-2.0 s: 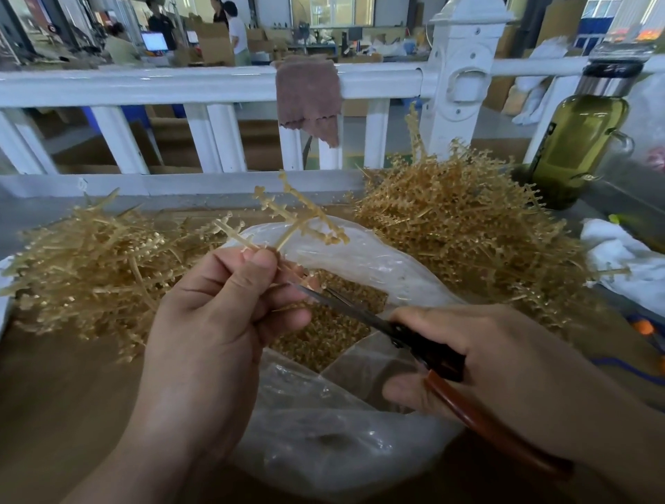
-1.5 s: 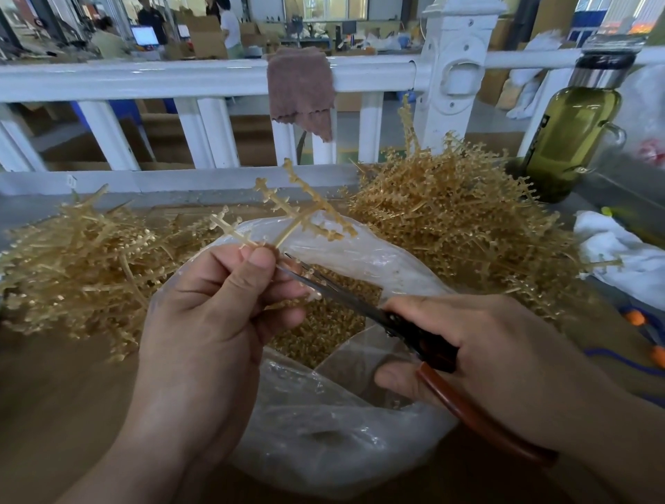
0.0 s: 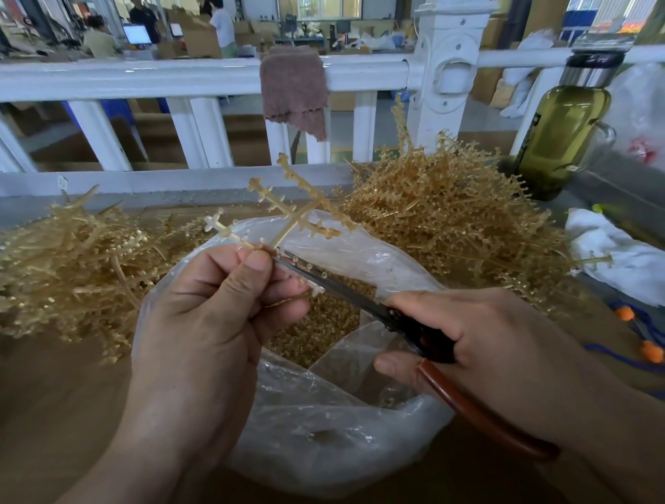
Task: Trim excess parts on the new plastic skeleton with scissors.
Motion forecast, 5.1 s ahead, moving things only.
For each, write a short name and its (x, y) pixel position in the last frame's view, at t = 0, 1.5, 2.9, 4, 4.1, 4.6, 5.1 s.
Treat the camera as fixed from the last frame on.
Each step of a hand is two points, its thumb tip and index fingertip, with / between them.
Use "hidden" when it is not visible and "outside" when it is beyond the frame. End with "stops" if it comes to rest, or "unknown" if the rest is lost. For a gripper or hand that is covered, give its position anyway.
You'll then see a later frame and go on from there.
right hand: (375, 360)/(406, 346) (379, 361)/(409, 354) (378, 358)/(413, 355) (388, 349)/(417, 352) (387, 351)/(420, 352) (385, 350)/(421, 350) (384, 357)/(407, 350)

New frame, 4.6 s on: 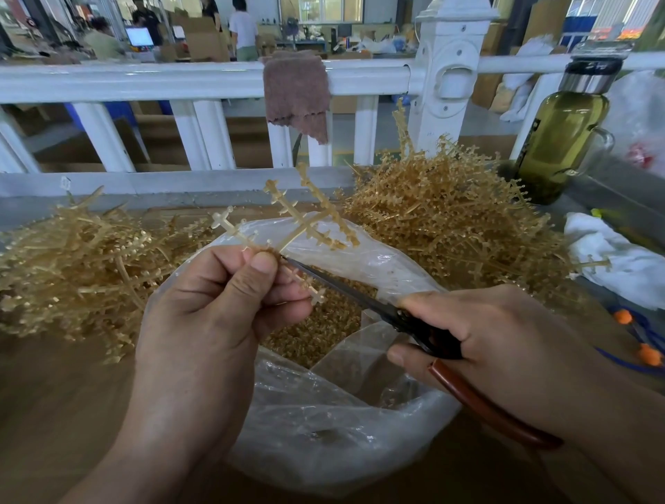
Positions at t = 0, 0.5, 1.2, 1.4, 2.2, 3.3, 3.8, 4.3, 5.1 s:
scissors with red-brown handles: (426, 334) (424, 335) (421, 335) (422, 329) (415, 335) stops
golden branched plastic skeleton: (289, 236) (290, 238) (287, 240) (276, 261) (312, 277) (321, 280) stops
left hand: (267, 258)/(274, 277) (271, 262)/(278, 278) (264, 259)/(269, 268) (259, 254)/(265, 274) (307, 284)/(295, 293) (310, 280)/(311, 286) (312, 283)/(316, 291) (312, 279)/(317, 290) (315, 284)/(311, 296)
right hand: (386, 351)/(421, 352) (385, 359)/(407, 352) (381, 358)/(401, 350) (381, 355)/(385, 330) (378, 364)/(380, 316) (373, 354)/(377, 330) (372, 350)/(386, 339) (377, 347)/(401, 347) (381, 348)/(408, 350)

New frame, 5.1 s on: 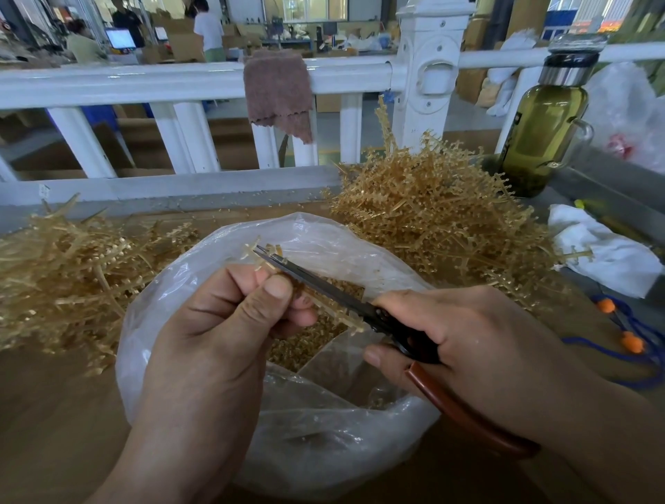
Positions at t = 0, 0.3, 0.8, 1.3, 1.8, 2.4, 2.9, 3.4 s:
left hand: (293, 286)/(292, 298) (290, 296)/(285, 307) (262, 279)/(275, 287) (266, 271)/(272, 285) (260, 277)/(282, 295) (260, 275)/(280, 286) (259, 277)/(284, 289) (258, 277)/(284, 294)

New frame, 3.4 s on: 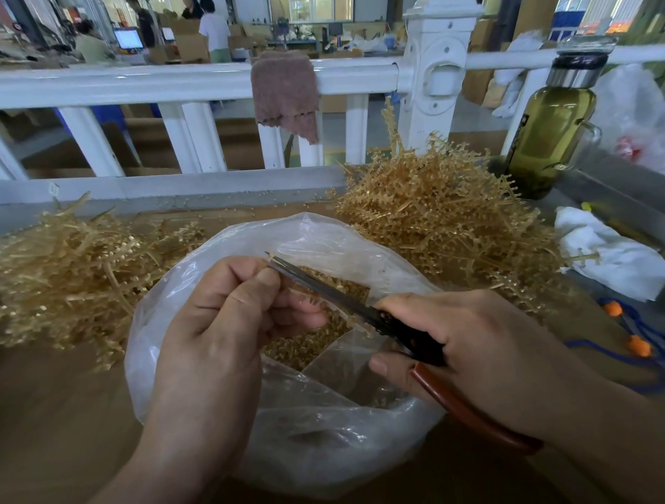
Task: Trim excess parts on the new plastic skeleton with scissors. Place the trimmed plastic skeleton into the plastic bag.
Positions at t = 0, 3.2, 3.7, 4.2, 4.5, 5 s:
scissors with red-brown handles: (409, 336) (446, 266) (421, 302) (431, 316) (423, 328) (427, 330)
right hand: (367, 358)/(392, 352) (395, 298)/(402, 240) (395, 329)/(394, 262) (406, 324)/(398, 267) (398, 345)/(391, 283) (413, 349)/(400, 302)

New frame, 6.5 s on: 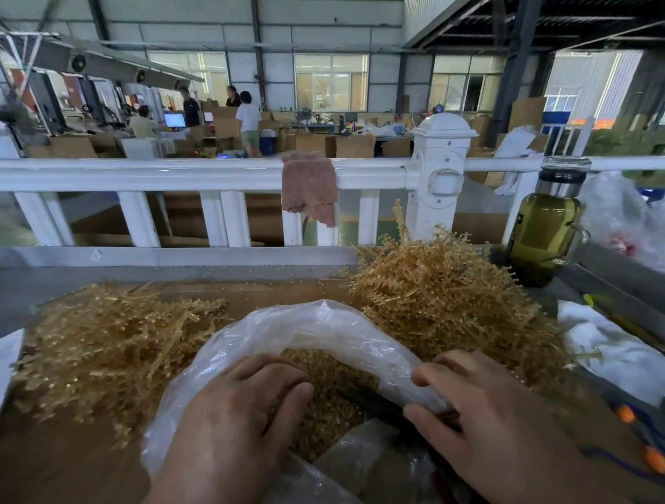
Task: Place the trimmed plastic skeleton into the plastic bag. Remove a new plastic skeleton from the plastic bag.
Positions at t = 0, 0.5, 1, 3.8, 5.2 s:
golden branched plastic skeleton: hidden hidden hidden (330, 315) (331, 414)
left hand: (316, 390)/(320, 397) (315, 391)/(321, 397) (319, 393)/(325, 399) (354, 397)/(327, 348) (349, 454)/(331, 414)
right hand: (398, 403)/(394, 363) (394, 407)/(391, 367) (399, 405)/(396, 367) (315, 194)/(302, 246) (352, 375)/(352, 365)

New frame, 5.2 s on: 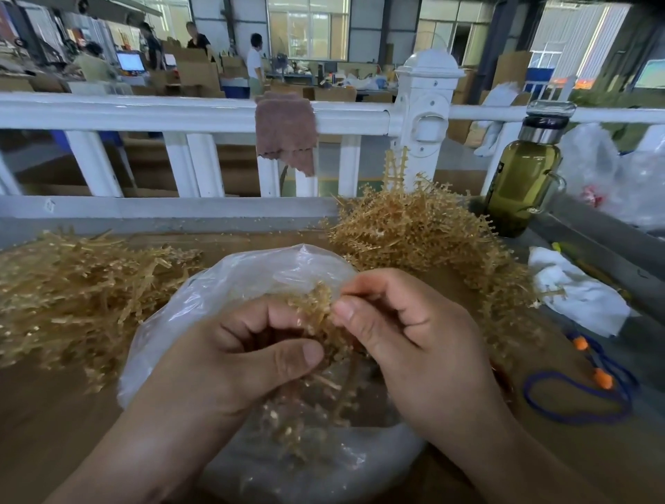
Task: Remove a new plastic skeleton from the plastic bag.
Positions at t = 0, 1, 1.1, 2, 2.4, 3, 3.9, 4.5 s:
golden branched plastic skeleton: (317, 343) (341, 328) (333, 314) (335, 302) (330, 294) (345, 297) (354, 321) (340, 324)
left hand: (337, 375)/(317, 343) (359, 410)/(334, 384) (351, 407)/(329, 365) unknown
right hand: (339, 305)/(338, 297) (368, 318)/(368, 318) (371, 309)/(380, 307) (380, 283)/(386, 273) (392, 294)/(410, 274) (362, 305)/(361, 297) (366, 303)/(349, 273) (356, 303)/(364, 265)

